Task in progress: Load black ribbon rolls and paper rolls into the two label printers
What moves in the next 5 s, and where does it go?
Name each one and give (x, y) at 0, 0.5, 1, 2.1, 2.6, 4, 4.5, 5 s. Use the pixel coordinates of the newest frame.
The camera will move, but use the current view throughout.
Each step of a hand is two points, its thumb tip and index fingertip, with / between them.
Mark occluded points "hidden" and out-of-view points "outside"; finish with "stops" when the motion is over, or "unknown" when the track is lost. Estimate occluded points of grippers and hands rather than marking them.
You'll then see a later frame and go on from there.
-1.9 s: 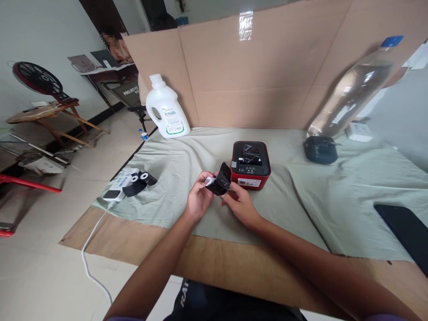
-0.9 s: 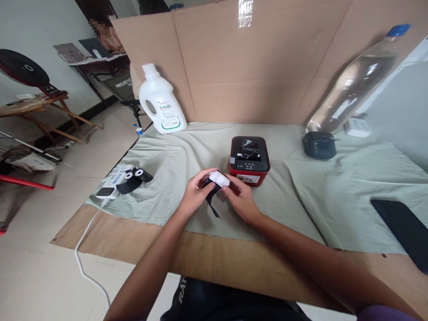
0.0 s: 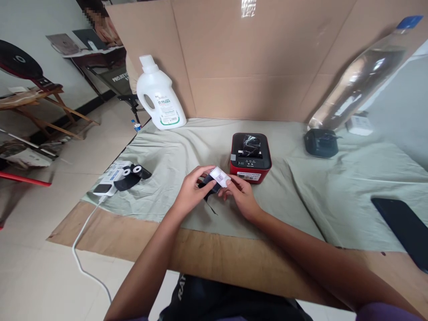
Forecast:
left hand: (215, 181)/(217, 168) (216, 180)/(214, 167) (218, 180)/(213, 171) (220, 181)/(220, 181) (220, 181)/(220, 181) (219, 182)/(220, 184) (209, 179)/(210, 174) (213, 185)/(214, 172)
right hand: (225, 180)/(221, 177) (225, 181)/(221, 176) (226, 181)/(221, 176) (224, 185)/(226, 178) (225, 185)/(226, 178) (224, 185)/(225, 177) (228, 181)/(228, 173) (223, 186)/(224, 176)

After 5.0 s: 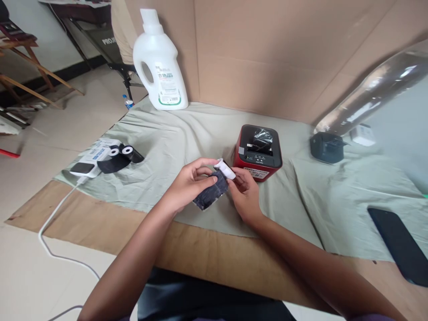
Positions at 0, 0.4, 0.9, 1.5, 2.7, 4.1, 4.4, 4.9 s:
black-and-white paper roll: (225, 170) (226, 173) (222, 178) (227, 181) (216, 181) (150, 134) (144, 132) (144, 135)
left hand: (220, 179)/(219, 164) (224, 178)/(217, 161) (220, 175)/(216, 161) (215, 178)/(221, 161) (220, 187)/(226, 173) (160, 134)/(156, 122) (150, 130)/(149, 123) (148, 138)/(145, 130)
right hand: (228, 181)/(230, 170) (232, 182)/(231, 177) (229, 184)/(223, 182) (227, 186)/(227, 174) (224, 181)/(227, 170) (222, 183)/(214, 174) (222, 184)/(215, 174) (222, 183)/(215, 177)

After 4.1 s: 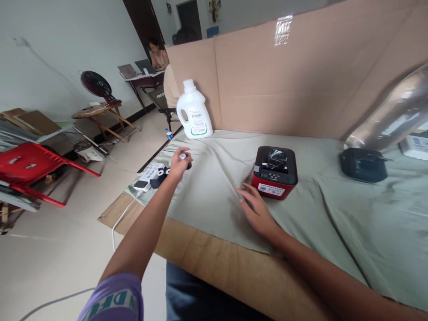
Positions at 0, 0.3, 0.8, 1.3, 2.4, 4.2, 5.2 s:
black-and-white paper roll: (185, 160) (181, 158) (180, 160) (177, 160) (178, 165) stops
left hand: (192, 159)/(189, 150) (185, 156)/(184, 150) (183, 162)/(181, 156) (178, 163)/(175, 157) (183, 169)/(181, 163) (159, 171)/(157, 173) (259, 167)/(261, 161)
right hand: (241, 200)/(234, 191) (241, 200)/(234, 191) (241, 200)/(234, 194) (240, 202)/(235, 197) (240, 204)/(235, 199) (238, 205)/(234, 199) (271, 189)/(294, 165)

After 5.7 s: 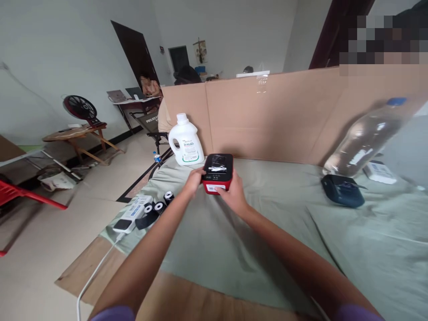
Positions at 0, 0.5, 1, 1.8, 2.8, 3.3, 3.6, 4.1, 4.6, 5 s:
red and black label printer: (218, 173) (194, 171) stops
small dark blue label printer: (342, 191) (342, 191) (342, 191) (273, 203) stops
right hand: (222, 190)/(234, 168) (197, 183)/(206, 169) (338, 201)/(363, 201) (265, 211)/(287, 206) (263, 217)/(285, 205) stops

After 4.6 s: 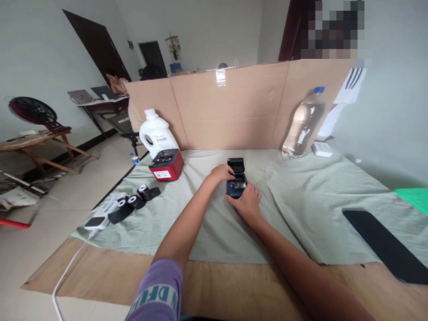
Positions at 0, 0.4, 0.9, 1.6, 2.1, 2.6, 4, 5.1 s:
small black ribbon roll: (236, 177) (237, 177) (181, 185) (181, 190) stops
black roll with long tail: (122, 206) (122, 206) (122, 206) (122, 206) (122, 206) (121, 202) (108, 203) (95, 187)
left hand: (233, 179)/(235, 178) (235, 180)/(236, 175) (184, 186)/(183, 183) (124, 193)/(126, 189) (112, 203)/(114, 201) (127, 202)/(125, 198) (103, 201)/(100, 202) (86, 187)/(92, 188)

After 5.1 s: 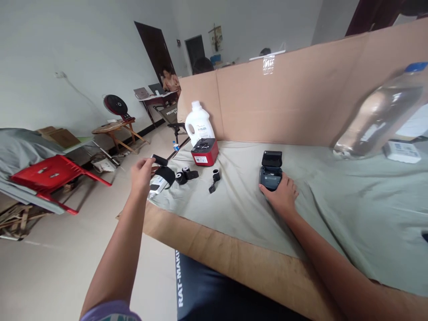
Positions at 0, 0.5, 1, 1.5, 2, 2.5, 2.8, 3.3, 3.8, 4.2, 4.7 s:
black roll with long tail: (160, 160) (164, 174) (167, 176) (166, 176) (167, 174) (169, 176) (162, 184) (160, 187) (171, 179) (171, 184) (173, 183)
left hand: (155, 159)/(157, 161) (159, 173)/(159, 175) (163, 177)/(164, 177) (157, 185)/(167, 181) (169, 192)/(172, 191) (166, 198)/(161, 200) (157, 193)/(156, 184) (153, 184)/(154, 179) (156, 198)/(155, 198) (168, 191)/(168, 187) (167, 185)/(165, 180)
right hand: (263, 185)/(283, 174) (263, 185)/(284, 174) (183, 181)/(179, 174) (167, 178)/(163, 177) (168, 177)/(165, 177) (172, 179)/(167, 175) (168, 188)/(163, 184) (166, 190)/(165, 185) (173, 179)/(175, 177) (171, 183)/(175, 181) (171, 187)/(174, 183)

